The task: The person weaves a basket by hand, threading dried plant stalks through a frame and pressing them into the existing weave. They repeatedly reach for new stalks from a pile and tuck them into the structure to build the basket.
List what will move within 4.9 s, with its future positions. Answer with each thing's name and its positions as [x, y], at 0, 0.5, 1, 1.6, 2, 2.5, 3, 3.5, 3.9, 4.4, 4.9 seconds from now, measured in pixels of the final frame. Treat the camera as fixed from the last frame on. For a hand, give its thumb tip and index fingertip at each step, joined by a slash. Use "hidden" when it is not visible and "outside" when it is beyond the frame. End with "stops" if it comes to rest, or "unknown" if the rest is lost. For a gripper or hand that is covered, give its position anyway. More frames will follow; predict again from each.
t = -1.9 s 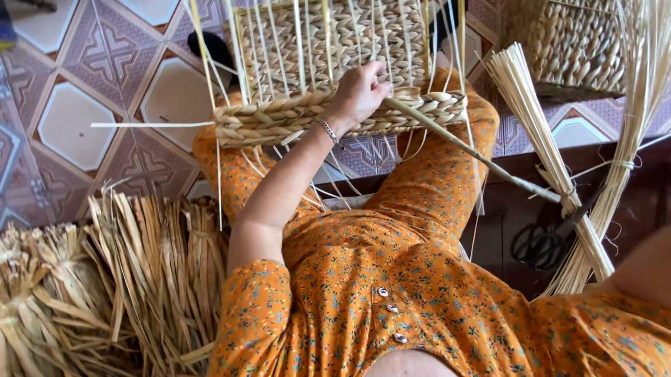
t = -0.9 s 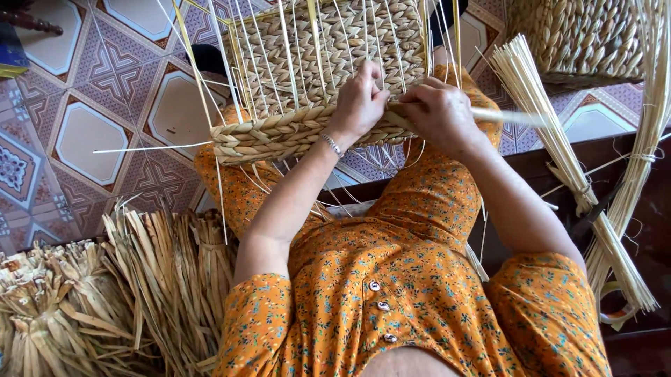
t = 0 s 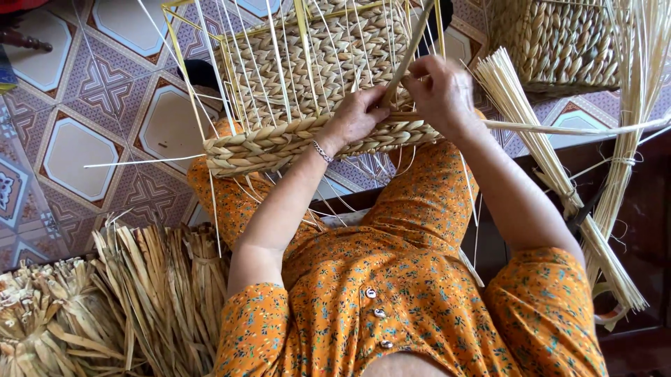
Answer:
greenish dried stalk: [411, 50] [362, 40] [525, 80] [440, 131] [531, 56] [484, 142] [485, 139] [477, 156] [472, 151] [426, 132] [549, 145]
long pale dried stalk: [550, 129] [526, 175] [537, 175] [425, 114] [532, 133] [592, 55] [486, 66] [561, 94] [555, 105] [520, 126] [555, 132]
left hand: [390, 111]/[392, 99] [392, 104]/[389, 100] [395, 108]/[392, 106] [393, 93]/[402, 90] [402, 125]/[407, 113] [410, 99]/[408, 98] [390, 81]/[397, 100] [340, 53]/[387, 88] [384, 53]/[387, 58] [408, 95]/[403, 88] [412, 95]/[406, 106]
right hand: [406, 77]/[420, 71] [400, 93]/[401, 89] [410, 92]/[437, 93] [422, 141]/[441, 115] [431, 76]/[426, 81] [456, 99]/[488, 93] [536, 51]/[536, 29] [425, 105]/[445, 101] [429, 110]/[446, 105] [428, 113]/[445, 120] [449, 116]/[456, 114]

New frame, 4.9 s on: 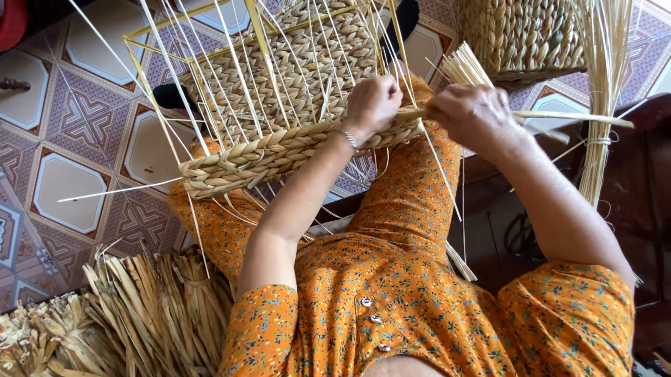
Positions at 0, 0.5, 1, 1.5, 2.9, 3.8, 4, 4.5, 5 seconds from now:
greenish dried stalk: [529, 128] [489, 29] [444, 40] [500, 74] [427, 36] [432, 104] [433, 105] [440, 108] [500, 106]
long pale dried stalk: [535, 114] [474, 131] [512, 118] [551, 135] hidden [360, 28] [367, 28] [465, 46] outside
left hand: [392, 92]/[388, 103] [402, 121]/[404, 109] [392, 91]/[388, 91] [393, 106]/[388, 102] [414, 95]/[405, 90] [393, 93]/[395, 78] [391, 94]/[394, 86] [376, 88]/[368, 44] [421, 85]/[415, 73]
right hand: [428, 109]/[436, 106] [415, 71]/[421, 71] [497, 19]/outside [403, 102]/[427, 92] [415, 95]/[411, 80] [449, 74]/[446, 68] [463, 56]/[445, 48] [496, 65]/[490, 71] [420, 51]/[411, 35]

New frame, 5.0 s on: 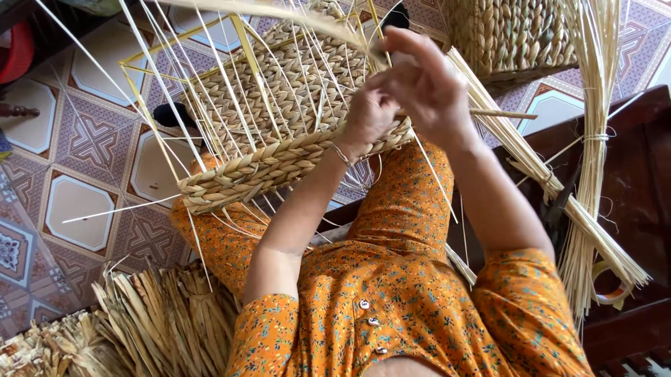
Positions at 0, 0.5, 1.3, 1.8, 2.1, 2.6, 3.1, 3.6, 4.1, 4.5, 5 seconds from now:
greenish dried stalk: [488, 113] [474, 52] [389, 53] [383, 72] [372, 101] [355, 144] [370, 150] [373, 150] hidden hidden hidden
long pale dried stalk: [294, 17] [253, 72] [422, 221] [396, 222] [338, 201] [362, 56] [277, 64] [280, 139] [288, 165] [357, 96] [336, 103]
left hand: [410, 96]/[403, 85] [376, 92]/[383, 87] [386, 118]/[406, 101] [385, 89]/[372, 67] [374, 120]/[381, 108] [380, 88]/[372, 96] [363, 105]/[363, 115] [339, 124]/[333, 115] [370, 129]/[371, 118] [370, 89]/[371, 91] [358, 126]/[357, 131]
right hand: [405, 67]/[395, 52] [404, 100]/[408, 101] [404, 82]/[398, 83] [409, 81]/[396, 91] [401, 107]/[390, 93] [397, 98]/[397, 93] [393, 90]/[392, 85] [378, 103]/[384, 105] [386, 84]/[398, 51] [379, 104]/[377, 103] [369, 102]/[372, 104]

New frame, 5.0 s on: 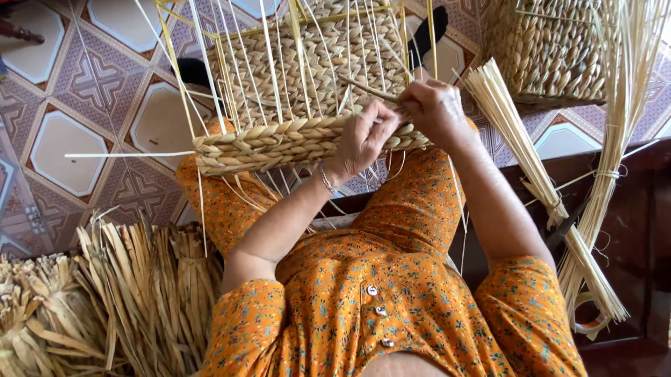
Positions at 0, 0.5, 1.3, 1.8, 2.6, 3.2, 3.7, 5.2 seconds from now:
partly woven basket on a wire frame: [309, 82] [319, 87] [333, 91] [350, 94] [336, 73] [328, 66] [323, 75] [330, 71]
long pale dried stalk: [369, 90] [382, 148] [388, 154] [390, 163] [363, 170] [307, 81] [367, 37] [309, 112]
long tan dried stalk: hidden hidden hidden [176, 248] [296, 130] [276, 146] [277, 158] [380, 116]
left hand: [388, 118]/[386, 123] [373, 120]/[363, 117] [146, 243]/[126, 247] [221, 176]/[215, 174] [429, 91]/[423, 87] [389, 95]/[394, 87] [407, 69]/[397, 73] [349, 133]/[353, 124]
right hand: [404, 95]/[406, 98] [427, 104]/[426, 102] [440, 97]/[438, 95] [458, 103]/[459, 98] [435, 92]/[441, 93] [412, 80]/[409, 74] [416, 92]/[416, 87] [401, 84]/[393, 77]

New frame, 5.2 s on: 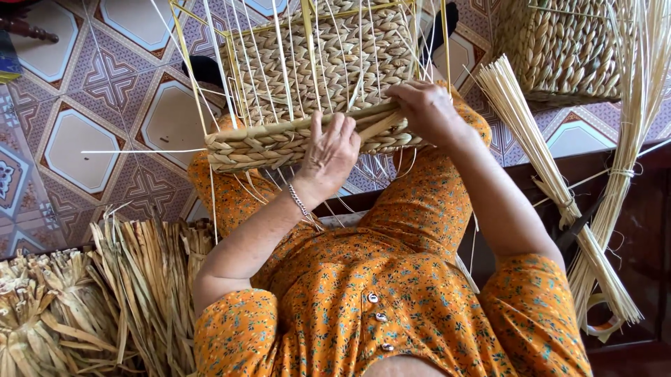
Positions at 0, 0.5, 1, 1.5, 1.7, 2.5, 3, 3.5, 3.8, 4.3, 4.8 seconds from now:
long pale dried stalk: [304, 124] [292, 127] [270, 206] [358, 131] [325, 143] [365, 128] [292, 87] [333, 55] [323, 73] [356, 97] [351, 105]
long tan dried stalk: [375, 129] [323, 43] [233, 33] [250, 45] [315, 110] [264, 156] [248, 166] [281, 132] [297, 152] [325, 186] [324, 189]
left hand: [344, 145]/[348, 136] [363, 99]/[367, 102] [359, 104]/[370, 117] [376, 111]/[336, 35] [349, 81]/outside [359, 147]/[344, 130] [323, 93]/[332, 77] [373, 93]/[367, 97] [378, 130]/[377, 132] [359, 122]/[345, 51] [341, 101]/[350, 97]
right hand: [396, 98]/[388, 90] [400, 104]/[402, 100] [395, 97]/[394, 93] [389, 104]/[387, 107] [385, 110]/[378, 111] [383, 87]/[379, 88] [380, 109]/[381, 104] [387, 106]/[385, 98] [376, 105]/[378, 100] [370, 112]/[374, 112] [373, 110]/[374, 107]

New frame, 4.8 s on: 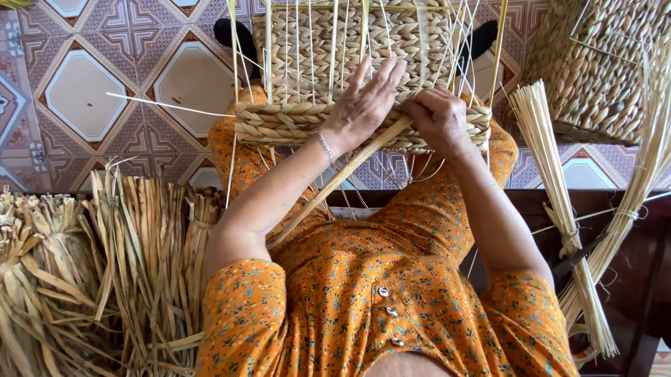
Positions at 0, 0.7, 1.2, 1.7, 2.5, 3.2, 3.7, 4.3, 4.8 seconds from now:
partly woven basket on a wire frame: [361, 73] [373, 83] [362, 85] [359, 88] [358, 86] [361, 82] [364, 75] stops
long pale dried stalk: [383, 97] [373, 105] [361, 113] [354, 111] [353, 110] [368, 107] [317, 97] [322, 92] hidden
long tan dried stalk: [341, 176] [360, 176] [355, 185] [352, 185] [351, 185] [345, 183] [355, 165] [345, 179] [298, 92]
thin brownish dried stalk: hidden hidden hidden hidden [161, 281] [251, 193] [289, 154] [293, 161] [254, 182]
left hand: [374, 90]/[384, 88] [298, 135]/[283, 142] [163, 176]/[156, 171] [175, 182]/[175, 185] [173, 201]/[169, 200] [343, 123]/[343, 119] [408, 103]/[404, 99] [401, 112]/[405, 103] [361, 91]/[367, 83]
right hand: [407, 105]/[408, 103] [432, 102]/[433, 100] [426, 106]/[422, 102] [421, 106]/[417, 101] [424, 103]/[421, 101] [423, 105]/[422, 99] [422, 111]/[427, 106] [419, 90]/[427, 86] [407, 105]/[404, 92]

